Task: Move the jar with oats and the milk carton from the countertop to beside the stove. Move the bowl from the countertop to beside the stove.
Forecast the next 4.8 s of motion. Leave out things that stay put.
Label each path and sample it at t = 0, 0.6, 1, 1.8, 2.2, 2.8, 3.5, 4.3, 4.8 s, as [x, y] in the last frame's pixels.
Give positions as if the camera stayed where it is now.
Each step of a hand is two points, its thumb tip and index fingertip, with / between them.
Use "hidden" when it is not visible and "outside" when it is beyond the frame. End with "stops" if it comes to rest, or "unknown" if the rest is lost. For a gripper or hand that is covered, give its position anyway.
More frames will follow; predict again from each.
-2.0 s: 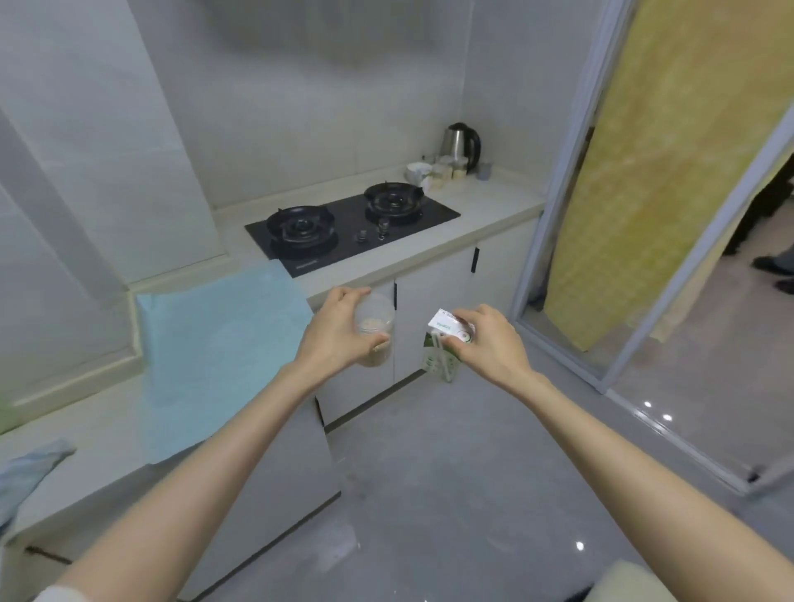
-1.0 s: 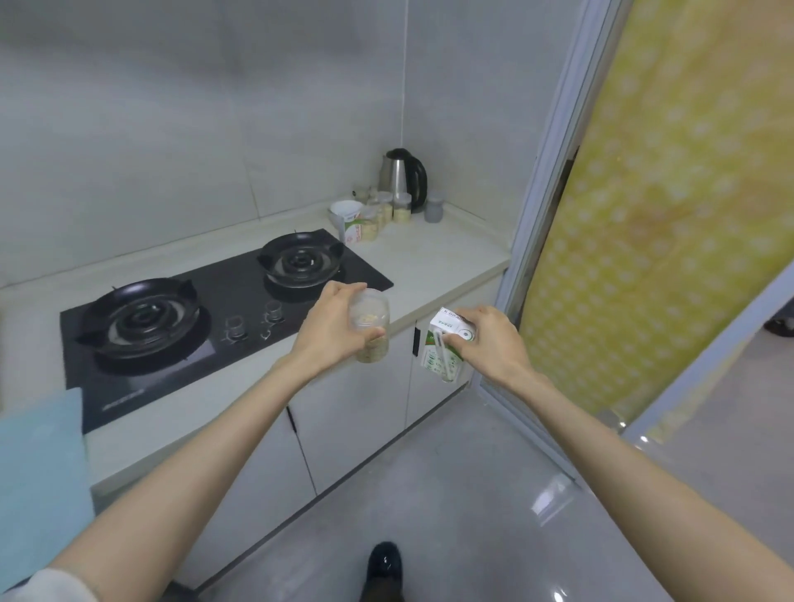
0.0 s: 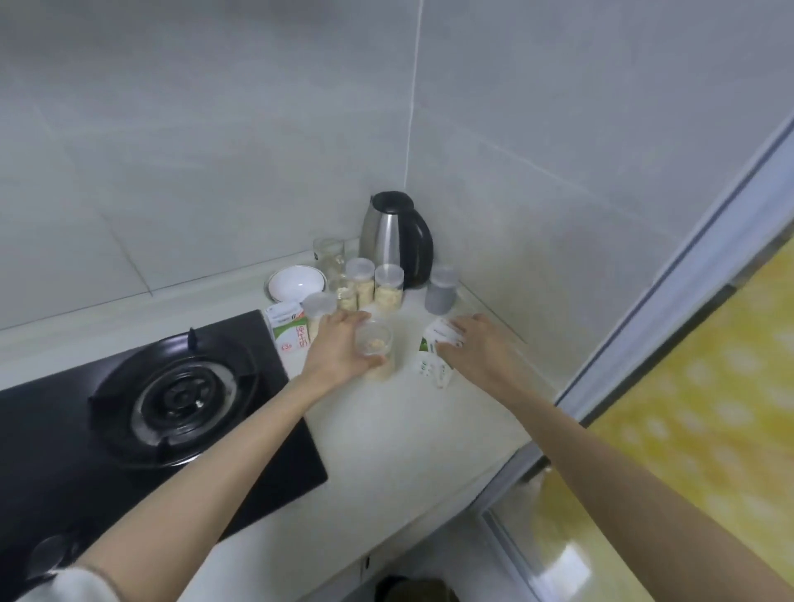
clear lidded jar of oats: [376, 350] [403, 291] [403, 290] [412, 312] hidden hidden hidden hidden hidden
green and white milk carton: [438, 351] [422, 310] stops
left hand: [392, 361]/[370, 318] [406, 303]/[389, 277] [404, 302]/[384, 277] [55, 514]/outside unknown
right hand: [446, 346]/[457, 350] [425, 297]/[424, 283] [423, 285]/[418, 271] [172, 417]/[129, 412] unknown

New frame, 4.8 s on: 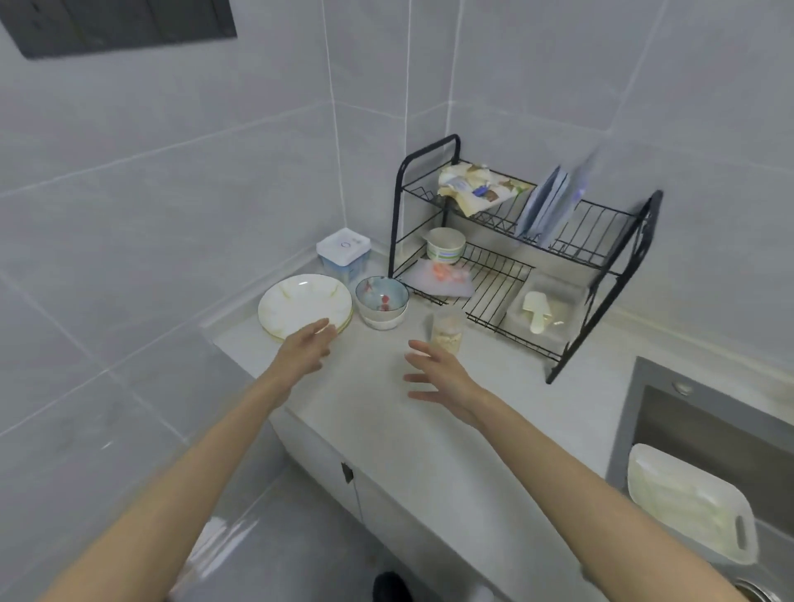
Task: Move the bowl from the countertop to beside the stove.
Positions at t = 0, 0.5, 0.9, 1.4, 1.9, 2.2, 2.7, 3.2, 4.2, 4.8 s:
stacked bowls with blue floral interior: [381, 303] [381, 303] [385, 303] [389, 322] [443, 435] outside outside hidden hidden hidden
left hand: [334, 325]/[329, 318] [354, 265]/[356, 275] [374, 276]/[380, 287] [379, 297]/[377, 304] [438, 395]/[434, 406] [531, 589]/[523, 598] unknown
right hand: [407, 356]/[407, 344] [396, 311]/[403, 313] [398, 301]/[395, 305] [405, 323]/[404, 332] [468, 462]/[462, 466] outside unknown

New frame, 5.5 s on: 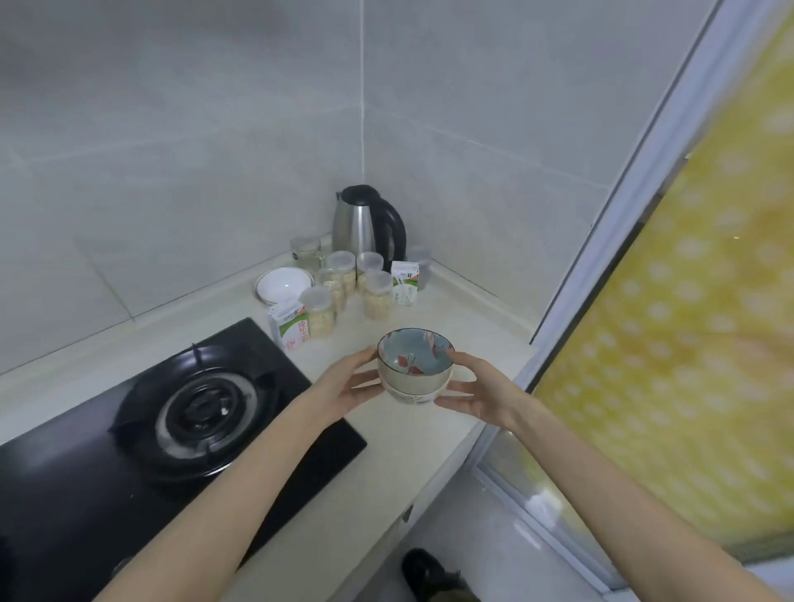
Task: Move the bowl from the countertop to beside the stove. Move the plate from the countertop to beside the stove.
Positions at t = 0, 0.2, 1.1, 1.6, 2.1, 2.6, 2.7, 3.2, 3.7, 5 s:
stacked bowls with blue floral interior: [414, 364] [427, 334] [433, 309] [438, 305] [438, 299] stops
left hand: [380, 350]/[388, 354] [397, 321]/[402, 324] [411, 289]/[426, 294] [412, 290]/[423, 300] [351, 309]/[347, 300] outside outside unknown
right hand: [442, 355]/[439, 361] [452, 319]/[449, 325] [452, 288]/[445, 298] [461, 289]/[453, 287] [406, 288]/[393, 285] [207, 586]/outside outside unknown

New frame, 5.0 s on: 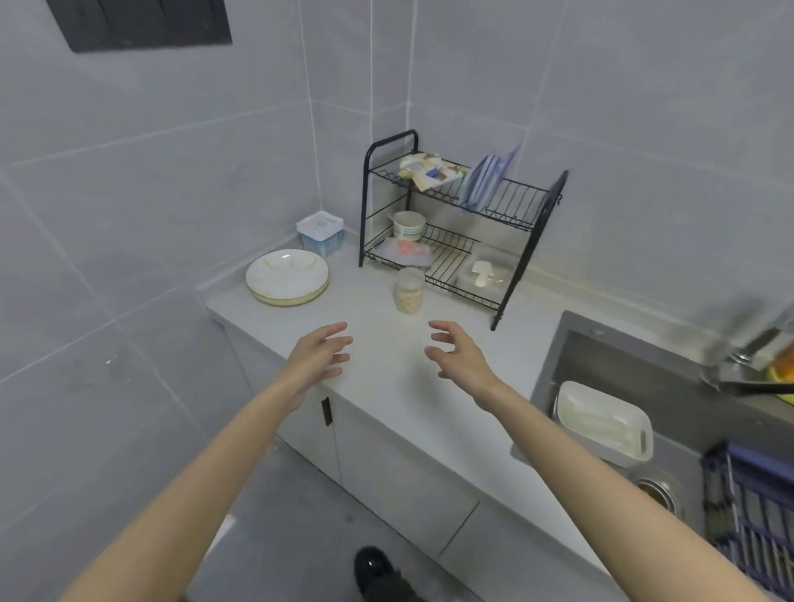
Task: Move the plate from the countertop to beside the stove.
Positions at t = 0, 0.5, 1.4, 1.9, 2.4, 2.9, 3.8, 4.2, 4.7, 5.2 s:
white plate with green streaks: [288, 277] [288, 277] [292, 286] [358, 328] [497, 519] outside hidden hidden hidden hidden
left hand: [343, 337]/[347, 322] [255, 290]/[248, 288] [259, 278]/[268, 275] [326, 305]/[333, 301] [459, 445]/[474, 441] outside unknown
right hand: [428, 347]/[428, 324] [335, 287]/[336, 282] [319, 303]/[328, 294] [376, 366]/[396, 355] outside outside unknown

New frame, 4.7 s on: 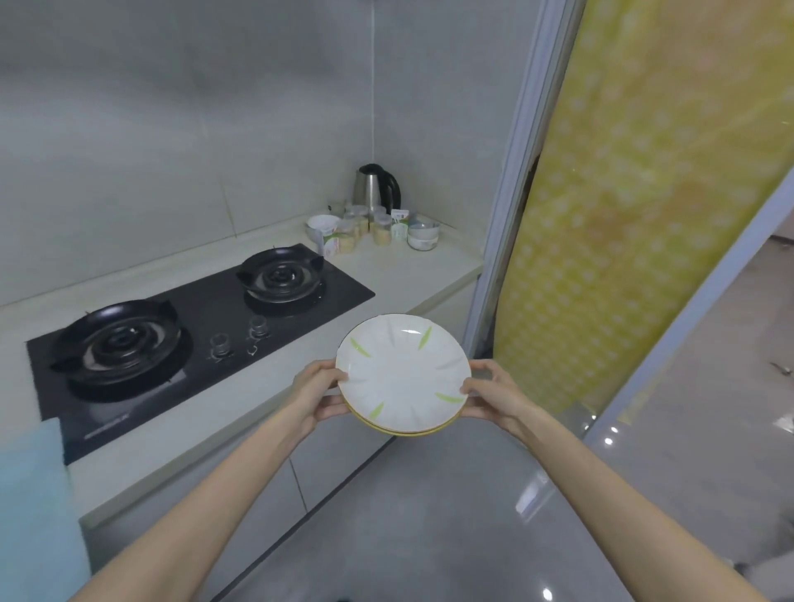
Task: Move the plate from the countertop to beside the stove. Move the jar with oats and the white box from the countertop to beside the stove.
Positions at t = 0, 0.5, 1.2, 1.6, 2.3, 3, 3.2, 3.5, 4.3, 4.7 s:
white plate with green streaks: [403, 374] [395, 287] [389, 261] [390, 260] [387, 248] [387, 248] hidden hidden hidden hidden
left hand: [346, 378]/[349, 363] [357, 290]/[358, 284] [362, 266]/[358, 264] [365, 263]/[359, 263] [351, 234]/[352, 231] [248, 324]/[237, 321] [214, 433]/[196, 432] outside unknown
right hand: [462, 394]/[460, 370] [434, 298]/[436, 287] [419, 264]/[418, 258] [419, 262]/[418, 257] [398, 233]/[389, 227] [284, 299]/[267, 299] [247, 375]/[225, 382] outside unknown

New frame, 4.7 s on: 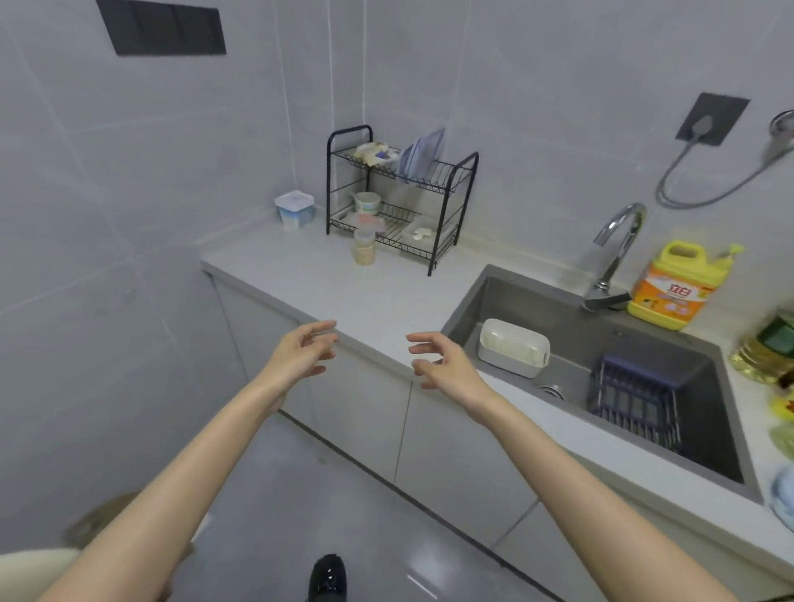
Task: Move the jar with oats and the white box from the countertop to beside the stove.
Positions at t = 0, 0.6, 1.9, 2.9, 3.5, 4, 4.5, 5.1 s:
clear lidded jar of oats: [363, 247] [363, 247] [325, 219] [334, 236] [396, 332] [464, 515] outside hidden
blue box with white lid: [294, 209] [294, 209] [299, 204] [309, 217] [387, 294] [479, 419] outside hidden
left hand: [333, 336]/[336, 324] [293, 239]/[299, 235] [303, 212]/[300, 192] [298, 225]/[313, 200] [362, 302]/[401, 276] [439, 418]/[506, 409] outside unknown
right hand: [417, 362]/[406, 340] [357, 251]/[363, 234] [316, 213]/[325, 199] [322, 228]/[338, 212] [377, 312]/[409, 299] [443, 462]/[496, 481] outside unknown

